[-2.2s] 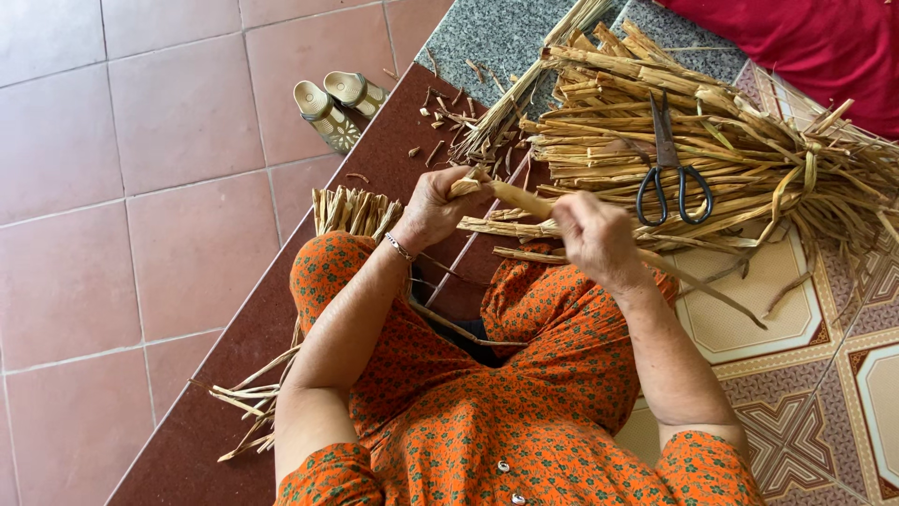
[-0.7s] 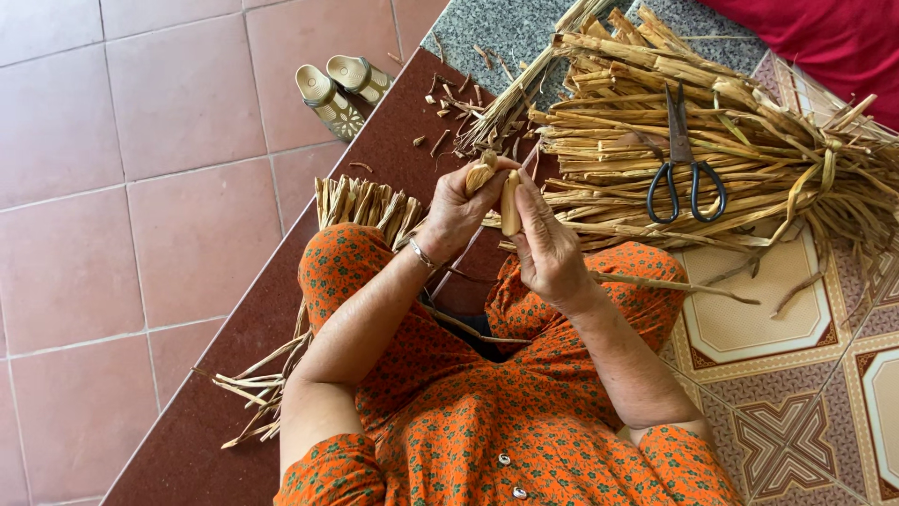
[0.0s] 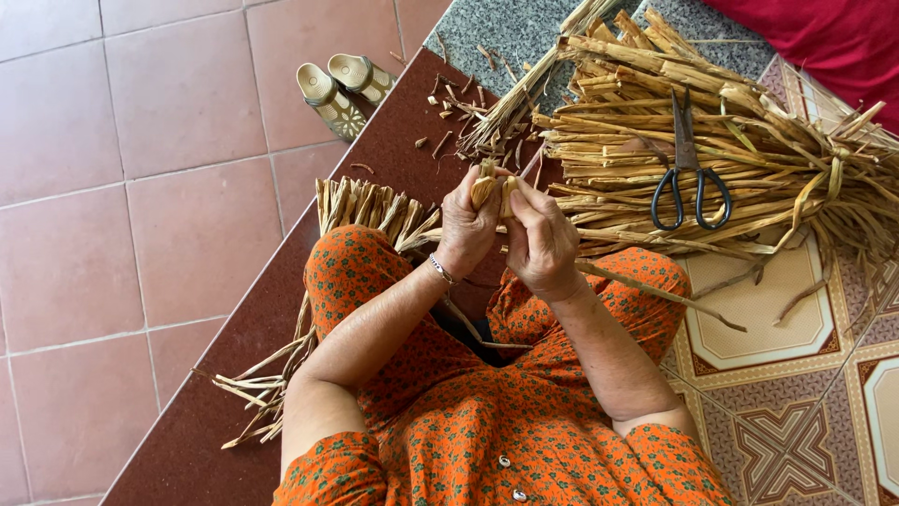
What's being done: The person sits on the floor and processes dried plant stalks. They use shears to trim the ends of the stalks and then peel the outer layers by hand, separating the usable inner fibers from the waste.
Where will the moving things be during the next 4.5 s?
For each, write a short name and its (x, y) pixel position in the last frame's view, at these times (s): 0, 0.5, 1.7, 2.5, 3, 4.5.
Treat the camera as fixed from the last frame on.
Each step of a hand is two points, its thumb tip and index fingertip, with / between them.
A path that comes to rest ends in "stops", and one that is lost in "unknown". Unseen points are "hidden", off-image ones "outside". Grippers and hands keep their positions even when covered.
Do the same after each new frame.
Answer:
small bunch of dried stalks: (489, 190) (497, 169) (387, 157) (483, 203) (497, 200) (487, 184)
left hand: (502, 183)/(507, 175) (491, 164)/(496, 170) (325, 82)/(336, 92) (500, 205)/(513, 176) (511, 209)/(519, 196) (503, 189)/(512, 178)
right hand: (510, 205)/(516, 192) (556, 170)/(561, 168) (498, 242)/(484, 226) (553, 213)/(556, 191) (577, 188)/(589, 163) (535, 226)/(529, 187)

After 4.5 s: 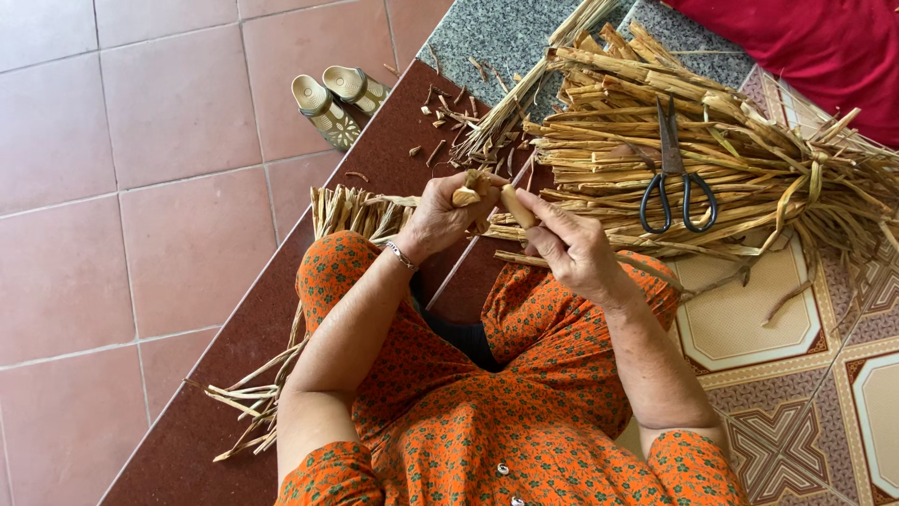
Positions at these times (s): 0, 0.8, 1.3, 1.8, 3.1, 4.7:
small bunch of dried stalks: (480, 191) (478, 192) (487, 203) (476, 186) (492, 219) (60, 325)
left hand: (496, 196)/(505, 185) (499, 198)/(503, 192) (503, 210)/(502, 207) (499, 190)/(498, 194) (513, 211)/(513, 208) outside
right hand: (528, 232)/(522, 194) (506, 221)/(504, 195) (513, 206)/(521, 209) (533, 230)/(529, 201) (526, 216)/(529, 218) (520, 230)/(521, 214)

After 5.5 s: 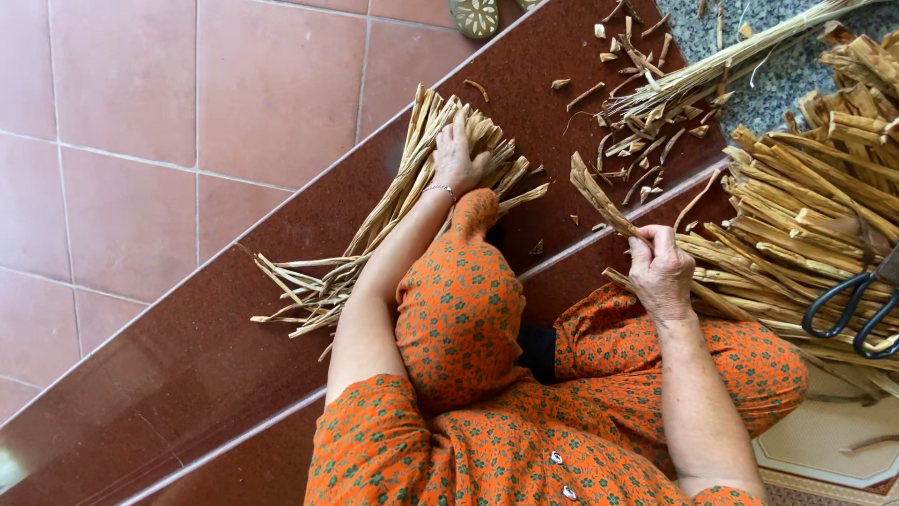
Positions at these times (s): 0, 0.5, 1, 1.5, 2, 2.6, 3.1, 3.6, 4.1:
small bunch of dried stalks: (632, 232) (632, 217) (686, 254) (711, 252) (622, 116) (615, 163) (642, 159) (425, 56) (660, 187)
left hand: (485, 157)/(460, 115) (549, 183)/(583, 122) (614, 217)/(610, 206) (635, 221)/(662, 205) (576, 149)/(608, 68) (606, 177)/(594, 167) (634, 142)/(655, 141) (408, 14)/outside (682, 202)/(700, 195)
right hand: (634, 236)/(642, 233) (647, 232)/(655, 230) (728, 275)/(739, 277) (753, 283)/(765, 283) (730, 236)/(727, 240) (706, 215)/(694, 210) (669, 221)/(691, 201) (616, 269)/(623, 271) (731, 229)/(711, 229)

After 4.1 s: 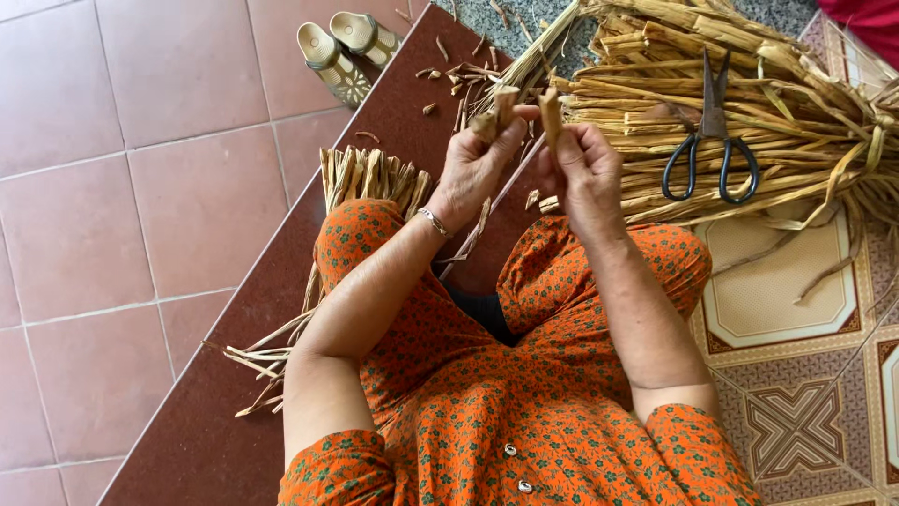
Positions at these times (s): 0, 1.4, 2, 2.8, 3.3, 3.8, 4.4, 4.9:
black-handled metal shears: (712, 129) (607, 176) (547, 181) (531, 201) (559, 183) (560, 183) (657, 157) (715, 123)
small bunch of dried stalks: (497, 126) (479, 126) (492, 132) (488, 120) (495, 112) (508, 120) (152, 142) (195, 288)
left hand: (517, 131)/(529, 121) (493, 117)/(498, 112) (517, 138)/(517, 130) (505, 117)/(495, 96) (511, 129)/(499, 79) (525, 135)/(529, 112) (109, 122)/(57, 109) (209, 219)/(206, 208)
right hand: (558, 137)/(550, 144) (607, 216)/(580, 172) (542, 226)/(536, 171) (514, 251)/(538, 186) (542, 226)/(545, 188) (544, 217)/(553, 174) (640, 157)/(636, 169) (697, 147)/(726, 112)

